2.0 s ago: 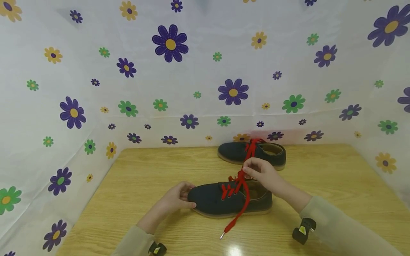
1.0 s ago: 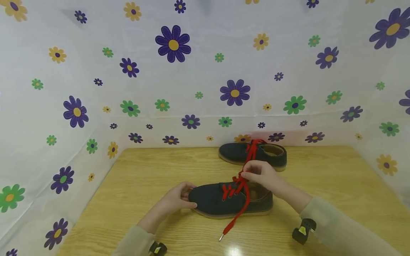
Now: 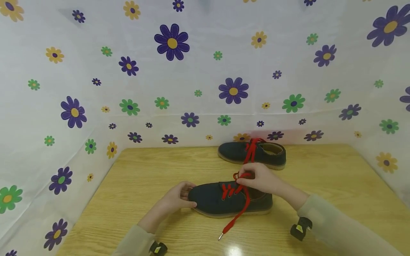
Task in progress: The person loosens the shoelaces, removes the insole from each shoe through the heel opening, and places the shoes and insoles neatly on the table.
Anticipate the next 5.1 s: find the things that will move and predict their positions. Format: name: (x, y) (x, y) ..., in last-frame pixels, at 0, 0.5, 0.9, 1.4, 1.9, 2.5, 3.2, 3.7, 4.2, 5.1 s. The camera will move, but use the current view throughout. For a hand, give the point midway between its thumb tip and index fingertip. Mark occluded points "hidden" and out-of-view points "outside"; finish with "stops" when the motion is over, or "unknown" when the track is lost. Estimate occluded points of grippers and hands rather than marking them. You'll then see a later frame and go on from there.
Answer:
red shoelace: (240, 190) (238, 179) (238, 180) (238, 186) (240, 182) (240, 183) (239, 187) (241, 182) stops
right hand: (231, 177) (237, 157) (235, 161) (230, 175) (238, 158) (233, 165) (231, 176) (238, 159) (236, 162) (235, 165)

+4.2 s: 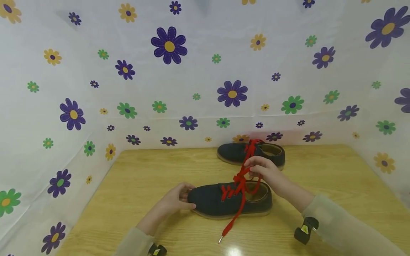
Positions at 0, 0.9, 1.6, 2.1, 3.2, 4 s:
right hand: (237, 165) (236, 168) (236, 165) (230, 172) (241, 162) (232, 176)

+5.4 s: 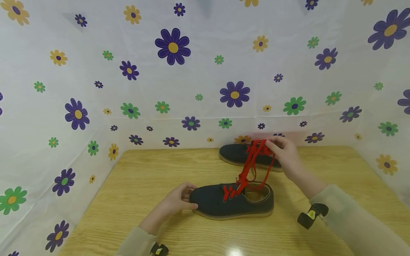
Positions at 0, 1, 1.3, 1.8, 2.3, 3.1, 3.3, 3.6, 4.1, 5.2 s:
red shoelace: (249, 172) (252, 178) (252, 179) (251, 179) (244, 182) stops
right hand: (255, 141) (266, 141) (260, 151) (262, 149) (260, 147) (247, 167) (246, 171) (245, 175) (242, 181) (241, 192)

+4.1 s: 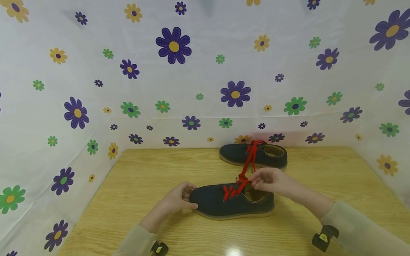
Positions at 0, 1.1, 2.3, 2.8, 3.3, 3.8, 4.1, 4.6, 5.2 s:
right hand: (243, 181) (241, 193) (244, 191) (242, 193) (239, 187) (240, 186) (242, 186) (242, 178) (249, 179)

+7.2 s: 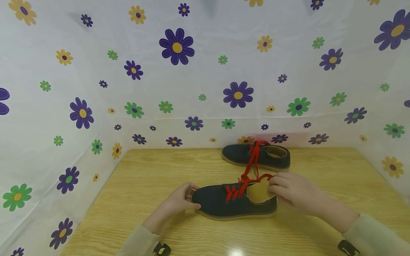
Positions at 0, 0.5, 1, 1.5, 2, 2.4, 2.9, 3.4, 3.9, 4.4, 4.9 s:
tan insole: (259, 191) (260, 191) (261, 190) (263, 190) (265, 189) (267, 187) (269, 186) (272, 186) (274, 185) (278, 185) (281, 184)
right hand: (261, 186) (262, 186) (268, 184) (272, 182) (275, 182) (278, 180) (284, 178) (288, 178) (293, 177) (298, 176) (303, 174)

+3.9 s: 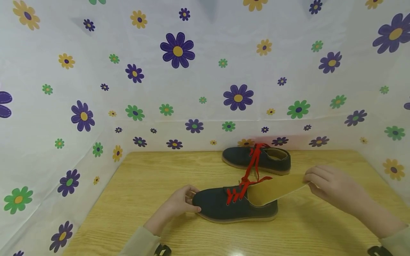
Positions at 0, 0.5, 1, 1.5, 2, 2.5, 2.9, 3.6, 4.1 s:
tan insole: (275, 188) (278, 187) (281, 186) (285, 185) (290, 183) (297, 182) (305, 182) (325, 177) (342, 178)
right hand: (293, 179) (298, 178) (304, 177) (308, 177) (315, 175) (325, 175) (335, 173) (356, 169) (368, 173)

